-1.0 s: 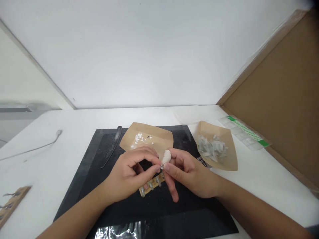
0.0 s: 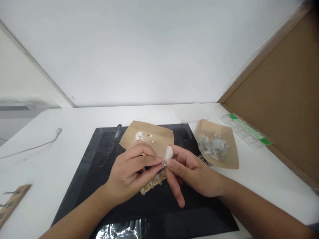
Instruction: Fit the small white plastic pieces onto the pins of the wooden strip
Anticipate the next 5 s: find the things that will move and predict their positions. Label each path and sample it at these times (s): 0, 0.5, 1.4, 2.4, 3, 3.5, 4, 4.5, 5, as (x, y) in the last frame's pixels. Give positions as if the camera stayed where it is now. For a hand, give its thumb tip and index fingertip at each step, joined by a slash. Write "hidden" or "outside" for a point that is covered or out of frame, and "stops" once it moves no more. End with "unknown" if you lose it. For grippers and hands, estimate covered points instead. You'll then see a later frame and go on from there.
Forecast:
left hand: (160, 165)/(165, 161) (157, 163)/(164, 163) (156, 164)/(162, 164) (155, 164)/(158, 165) (158, 164)/(159, 164) (159, 165)/(160, 164) (157, 162)/(161, 165) (158, 162)/(160, 165) (163, 172)/(167, 170)
right hand: (166, 158)/(166, 167) (163, 162)/(162, 165) (165, 165)/(167, 174) (161, 168)/(166, 170) (163, 163)/(165, 167) (163, 162)/(165, 166) (163, 161)/(167, 165) (161, 162)/(166, 166) (170, 168)/(178, 170)

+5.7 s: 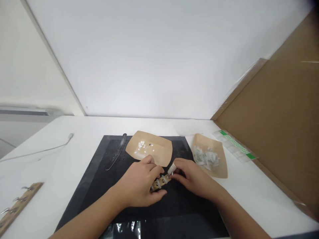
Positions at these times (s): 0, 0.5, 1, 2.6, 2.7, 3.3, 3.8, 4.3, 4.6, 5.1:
wooden strip with white-tipped pins: (160, 182) (163, 180) (168, 172) (158, 127) stops
small translucent plastic nail tip: hidden hidden hidden hidden hidden (204, 143) (204, 140) (191, 144) (182, 146) (162, 152)
left hand: (163, 192)/(163, 176) (159, 185)/(160, 180) (141, 160)/(149, 157) (156, 178)/(167, 168) (155, 177)/(166, 166) (155, 178)/(167, 177) (156, 180)/(168, 176) (157, 181)/(169, 177) (156, 175)/(167, 169) (159, 167)/(164, 159)
right hand: (172, 174)/(176, 177) (169, 184)/(171, 179) (181, 168)/(183, 166) (205, 159)/(207, 154) (205, 158)/(205, 153) (205, 143)/(213, 145) (204, 139)/(212, 144) (204, 136)/(210, 138) (177, 138)/(186, 138) (162, 150)/(165, 152)

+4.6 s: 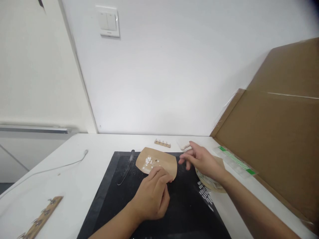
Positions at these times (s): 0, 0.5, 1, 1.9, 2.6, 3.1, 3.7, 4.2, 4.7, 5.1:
wooden strip with bare metal pins: (43, 217) (43, 217) (43, 217) (43, 217) (43, 217) (43, 217) (37, 221) (94, 194) (168, 201) (165, 195)
small translucent plastic nail tip: (185, 161) (168, 166) (169, 169) (168, 172) (168, 172) (163, 183) (164, 181) (170, 168) stops
left hand: (165, 187)/(174, 180) (167, 179)/(171, 171) (171, 180)/(172, 177) (168, 170)/(168, 174) (160, 172)/(165, 164) (65, 202)/(50, 203) (46, 219)/(33, 230) (96, 200)/(90, 200) (167, 206)/(164, 201) (166, 205)/(164, 188)
right hand: (181, 153)/(188, 153) (169, 164)/(171, 167) (169, 167)/(169, 172) (167, 174)/(168, 172) (169, 170)/(172, 175) (166, 180)/(172, 186) (167, 180)/(173, 185) (171, 168)/(174, 172) (172, 168)/(176, 173) (172, 170)/(178, 175)

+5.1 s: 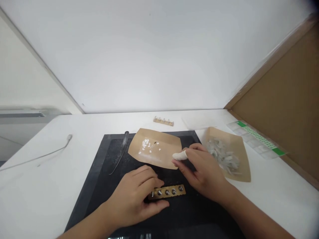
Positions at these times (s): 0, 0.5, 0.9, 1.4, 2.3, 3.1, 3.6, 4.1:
small translucent plastic nail tip: (173, 159) (172, 161) (171, 162) (170, 163) (170, 163) (173, 165) (173, 166) (174, 168)
left hand: (168, 203)/(165, 184) (162, 203)/(158, 194) (159, 199)/(156, 199) (160, 199)/(154, 199) (159, 202)/(156, 200) (158, 199)/(162, 192) (158, 197)/(155, 199) (163, 203)/(162, 198)
right hand: (176, 160)/(185, 167) (175, 162)/(186, 169) (175, 163)/(183, 170) (173, 164)/(180, 170) (174, 163)/(182, 170) (177, 164)/(186, 172) (178, 167)/(187, 174) (180, 168)/(188, 176)

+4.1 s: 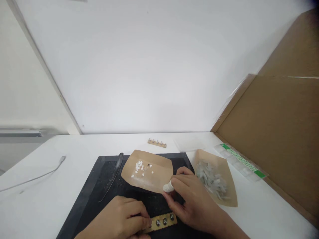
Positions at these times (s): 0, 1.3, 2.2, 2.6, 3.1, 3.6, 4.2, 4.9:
wooden strip with bare metal pins: (159, 223) (161, 221) (162, 221) (162, 221) (165, 220) (165, 217) (165, 219) (156, 221)
black nail file: (113, 177) (113, 177) (113, 177) (113, 177) (113, 177) (113, 177) (113, 177) (116, 168)
small translucent plastic nail tip: (163, 191) (163, 193) (161, 196) (161, 197) (161, 199) (163, 193) (162, 186) (165, 176)
left hand: (152, 233)/(151, 227) (159, 226)/(159, 222) (158, 222)/(156, 231) (159, 227)/(163, 221) (163, 229)/(170, 225) (166, 227)/(173, 218) (159, 216)/(170, 209) (113, 173)/(113, 177)
right hand: (168, 190)/(176, 198) (170, 193)/(177, 203) (164, 197)/(171, 204) (165, 199)/(173, 206) (165, 199)/(175, 208) (166, 194)/(177, 202) (166, 185)/(174, 192) (168, 175)/(173, 182)

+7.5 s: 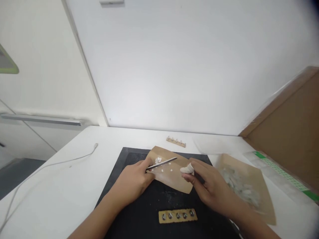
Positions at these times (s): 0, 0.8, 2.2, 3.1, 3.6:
black nail file: (160, 164) (167, 178) (167, 173) (165, 171) (166, 170)
small translucent plastic nail tip: (181, 173) (175, 173) (167, 177) (164, 175) (166, 172)
left hand: (154, 175)/(152, 180) (166, 184)/(171, 184) (165, 180)/(166, 196) (163, 177)/(164, 193) (163, 176)/(160, 198)
right hand: (185, 172)/(193, 181) (179, 172)/(190, 186) (173, 169)/(182, 184) (170, 169)/(179, 183) (171, 167)/(180, 182)

